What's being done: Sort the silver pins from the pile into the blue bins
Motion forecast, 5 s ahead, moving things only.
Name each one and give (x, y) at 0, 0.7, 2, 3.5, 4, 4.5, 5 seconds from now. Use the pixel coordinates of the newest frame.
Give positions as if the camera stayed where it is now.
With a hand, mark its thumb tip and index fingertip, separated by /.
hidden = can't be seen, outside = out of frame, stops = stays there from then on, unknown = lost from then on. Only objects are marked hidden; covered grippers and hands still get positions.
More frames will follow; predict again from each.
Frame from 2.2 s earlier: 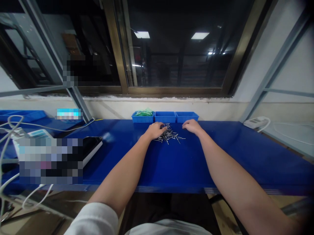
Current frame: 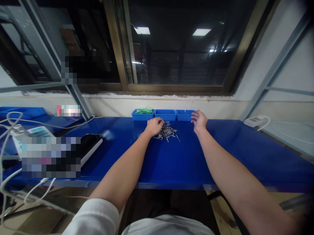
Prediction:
silver pin: hidden (175, 131) (170, 123) hidden hidden hidden hidden
silver pin: hidden hidden hidden hidden hidden (172, 130) (170, 123)
left hand: (163, 122)/(163, 123) (168, 127)/(163, 123) (167, 124)/(168, 124) (166, 128)/(162, 124) (165, 125)/(163, 125) stops
right hand: (197, 110)/(194, 112) (176, 131)/(176, 131) (171, 122)/(172, 123) (175, 129)/(174, 130) (174, 133)/(176, 134) (172, 130)/(176, 132) (171, 125)/(171, 125)

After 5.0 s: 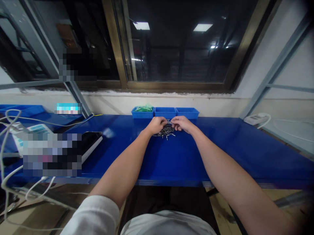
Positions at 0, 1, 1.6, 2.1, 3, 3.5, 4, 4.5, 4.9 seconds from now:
silver pin: hidden hidden hidden hidden (173, 120) (186, 138) (186, 138) (171, 135) (170, 123)
left hand: (167, 123)/(168, 124) (163, 119)/(159, 115) (166, 126)/(162, 123) (165, 126)/(162, 123) (169, 120)/(167, 117) (161, 118)/(160, 114) (164, 121)/(163, 119) (165, 122)/(165, 120) (170, 125)/(171, 124)
right hand: (171, 123)/(171, 123) (189, 111)/(186, 112) (171, 127)/(171, 126) (167, 126)/(167, 127) (173, 115)/(173, 122) (195, 109)/(190, 111) (179, 137)/(179, 136) (173, 137)/(173, 137) (170, 126)/(170, 126)

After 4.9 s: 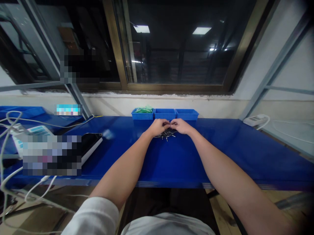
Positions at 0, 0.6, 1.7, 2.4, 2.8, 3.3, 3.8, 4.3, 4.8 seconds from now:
silver pin: hidden hidden hidden (169, 121) (176, 123) hidden hidden hidden hidden
left hand: (170, 126)/(171, 125) (162, 119)/(161, 116) (167, 129)/(164, 125) (167, 123)/(167, 125) (163, 118)/(162, 118) (161, 119)/(161, 119) (165, 129)/(163, 122) (164, 139)/(161, 121) (169, 128)/(169, 125)
right hand: (170, 126)/(170, 127) (171, 121)/(176, 128) (173, 130)/(173, 131) (169, 120)/(171, 122) (174, 116)/(178, 126) (192, 107)/(182, 111) (177, 120)/(178, 121) (176, 133)/(175, 133) (171, 124)/(171, 126)

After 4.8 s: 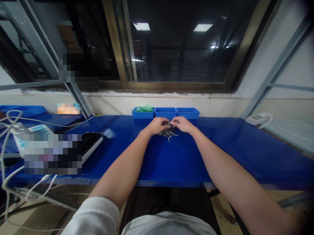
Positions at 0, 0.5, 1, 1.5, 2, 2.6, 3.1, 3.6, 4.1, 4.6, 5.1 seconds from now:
silver pin: (170, 122) (173, 122) (179, 128) hidden hidden hidden hidden hidden hidden hidden hidden
left hand: (170, 127)/(170, 124) (170, 126)/(169, 122) (164, 122)/(164, 121) (162, 123)/(163, 122) (166, 124)/(164, 120) (165, 126)/(167, 126) (166, 125)/(166, 121) (166, 127)/(169, 125) (166, 127)/(170, 127) (167, 123)/(169, 122) (167, 124)/(169, 123)
right hand: (171, 123)/(171, 125) (173, 116)/(173, 124) (179, 110)/(178, 124) (185, 109)/(178, 114) (167, 124)/(169, 119) (169, 127)/(167, 126) (167, 124)/(166, 122) (172, 124)/(170, 124) (169, 126)/(170, 128) (170, 120)/(169, 122) (170, 118)/(170, 122)

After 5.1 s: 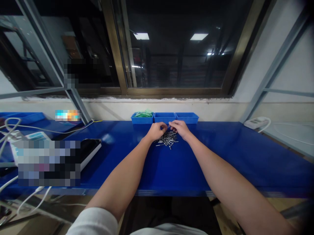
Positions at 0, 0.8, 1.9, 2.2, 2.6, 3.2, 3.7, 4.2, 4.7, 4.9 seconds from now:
silver pin: hidden hidden (167, 124) (168, 124) (174, 128) hidden hidden hidden hidden hidden
left hand: (166, 129)/(168, 129) (160, 128)/(163, 126) (164, 126)/(165, 125) (164, 126)/(166, 125) (161, 130)/(164, 122) (160, 129)/(160, 123) (168, 147)/(168, 126) (170, 144)/(168, 131) (168, 128)/(168, 131) (167, 127)/(168, 128)
right hand: (170, 123)/(170, 127) (184, 117)/(182, 119) (168, 125)/(168, 123) (171, 125)/(169, 123) (172, 123)/(174, 129) (189, 115)/(186, 117) (175, 133)/(174, 132) (173, 133)/(174, 133) (169, 129)/(168, 128) (168, 130)/(168, 127)

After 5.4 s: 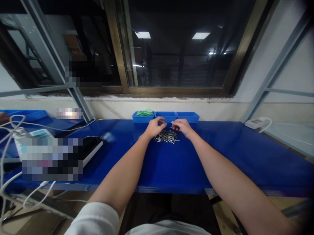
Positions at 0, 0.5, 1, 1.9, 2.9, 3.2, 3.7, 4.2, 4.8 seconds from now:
silver pin: hidden hidden (174, 130) (169, 125) hidden hidden hidden hidden hidden
left hand: (166, 124)/(165, 120) (155, 123)/(157, 120) (164, 130)/(164, 128) (166, 125)/(168, 125) (164, 125)/(163, 123) (163, 126)/(162, 125) stops
right hand: (172, 123)/(173, 127) (177, 118)/(175, 111) (174, 130)/(174, 131) (169, 125)/(169, 125) (179, 120)/(179, 115) (185, 119)/(188, 114) (197, 126)/(198, 122) (193, 127)/(196, 125) (178, 131)/(178, 130)

